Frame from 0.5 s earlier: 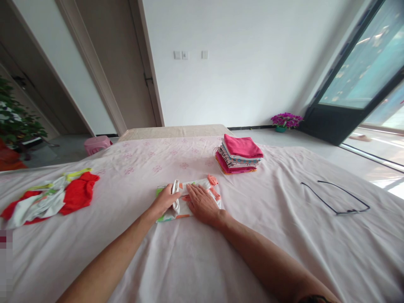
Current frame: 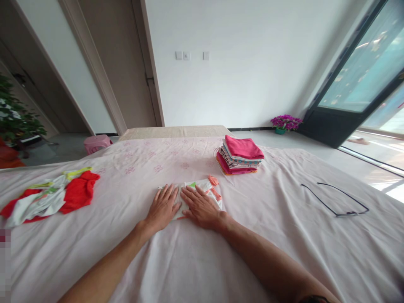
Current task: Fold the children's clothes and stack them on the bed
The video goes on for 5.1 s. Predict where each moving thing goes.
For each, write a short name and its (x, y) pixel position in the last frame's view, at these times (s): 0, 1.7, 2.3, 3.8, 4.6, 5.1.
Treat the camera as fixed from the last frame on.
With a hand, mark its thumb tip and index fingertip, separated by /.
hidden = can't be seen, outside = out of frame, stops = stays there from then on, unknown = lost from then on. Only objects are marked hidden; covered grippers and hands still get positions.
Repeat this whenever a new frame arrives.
white printed shirt with orange trim: (187, 199) (188, 202) (196, 200) (193, 199) (203, 184) (244, 143)
right hand: (184, 211)/(181, 192) (195, 180)/(183, 189) (201, 192)/(197, 187) (197, 190)/(199, 193) (206, 179)/(204, 174) (243, 142)/(247, 138)

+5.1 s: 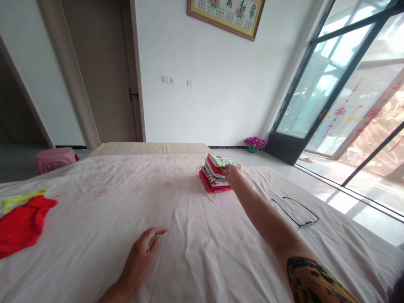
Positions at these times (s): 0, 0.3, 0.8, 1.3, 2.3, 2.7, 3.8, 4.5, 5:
white tank top with yellow-green trim: (16, 202) (16, 202) hidden hidden hidden hidden (139, 226) (128, 226) (119, 232)
right hand: (223, 162)/(225, 158) (224, 167)/(226, 164) (218, 154)/(216, 150) (209, 165)/(207, 159) (189, 210)/(185, 203) stops

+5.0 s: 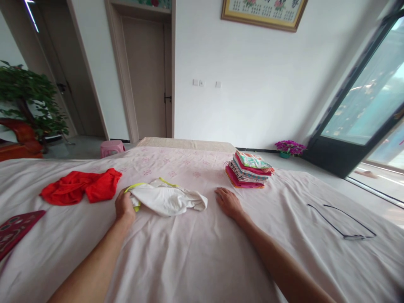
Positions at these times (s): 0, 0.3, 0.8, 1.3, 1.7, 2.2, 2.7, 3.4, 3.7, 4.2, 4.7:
white tank top with yellow-green trim: (167, 199) (167, 199) (167, 199) (157, 230) (158, 216) (181, 178) (182, 186) (186, 178) (186, 179) (185, 182) (180, 197)
left hand: (131, 192)/(133, 188) (134, 194)/(137, 189) (137, 190)/(140, 192) (148, 188)/(145, 184) (170, 234)/(167, 225) (146, 180)/(148, 178) unknown
right hand: (218, 196)/(215, 191) (217, 196)/(214, 193) (201, 201)/(196, 189) (188, 207)/(178, 201) (180, 190)/(176, 191) (219, 162)/(218, 162) (228, 151)/(230, 152) (224, 190)/(221, 189) (226, 194)/(221, 192) (231, 198)/(224, 197) (227, 200)/(223, 203)

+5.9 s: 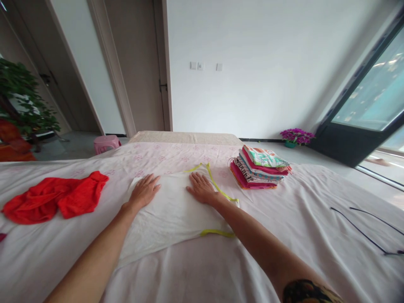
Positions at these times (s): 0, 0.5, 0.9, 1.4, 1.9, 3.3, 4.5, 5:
left hand: (159, 185)/(159, 177) (154, 188)/(152, 179) (158, 209)/(159, 195) (128, 245)/(135, 232) (111, 266)/(121, 261) unknown
right hand: (188, 186)/(191, 175) (208, 185)/(206, 177) (204, 210)/(202, 194) (245, 221)/(233, 214) (241, 225)/(233, 222) (249, 215)/(245, 215) (236, 200)/(234, 203) (235, 201)/(235, 200)

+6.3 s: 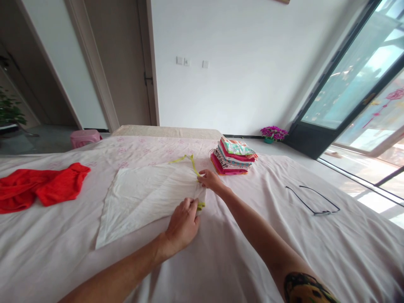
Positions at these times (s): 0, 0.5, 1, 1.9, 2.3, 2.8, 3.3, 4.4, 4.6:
white tank top with yellow-green trim: (151, 195) (149, 196) (155, 193) (155, 181) (154, 183) (156, 193) (159, 194) stops
left hand: (195, 216)/(202, 202) (180, 219)/(191, 214) (112, 238)/(123, 232) (118, 201)/(117, 190) (104, 207)/(113, 207) (137, 209)/(145, 199) (133, 199)/(132, 186) stops
right hand: (199, 178)/(200, 174) (208, 192)/(199, 192) (202, 203)/(197, 204) (199, 183)/(196, 181) (199, 187)/(196, 190) (186, 202)/(177, 194) (189, 187)/(185, 181) (189, 165)/(189, 161) (190, 164)/(189, 162)

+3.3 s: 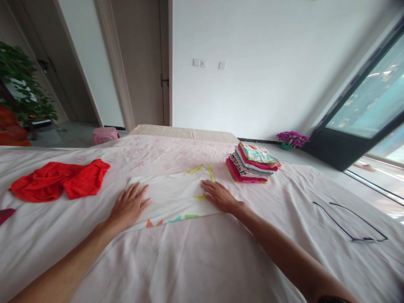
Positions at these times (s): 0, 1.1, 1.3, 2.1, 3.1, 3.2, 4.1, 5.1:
white tank top with yellow-green trim: (174, 198) (174, 199) (175, 199) (171, 200) (171, 205) (171, 205) (177, 204) (177, 203)
left hand: (149, 200)/(148, 187) (148, 199)/(148, 187) (148, 199)/(147, 187) (137, 180)/(140, 174) (122, 203)/(130, 203) (119, 205)/(130, 205) (161, 195)/(164, 197) (169, 199)/(174, 190)
right hand: (206, 193)/(201, 186) (205, 169)/(204, 165) (206, 168)/(204, 166) (203, 174)/(199, 169) (215, 187)/(209, 189) (216, 188)/(210, 190) (203, 192)/(197, 191) (187, 199)/(188, 185)

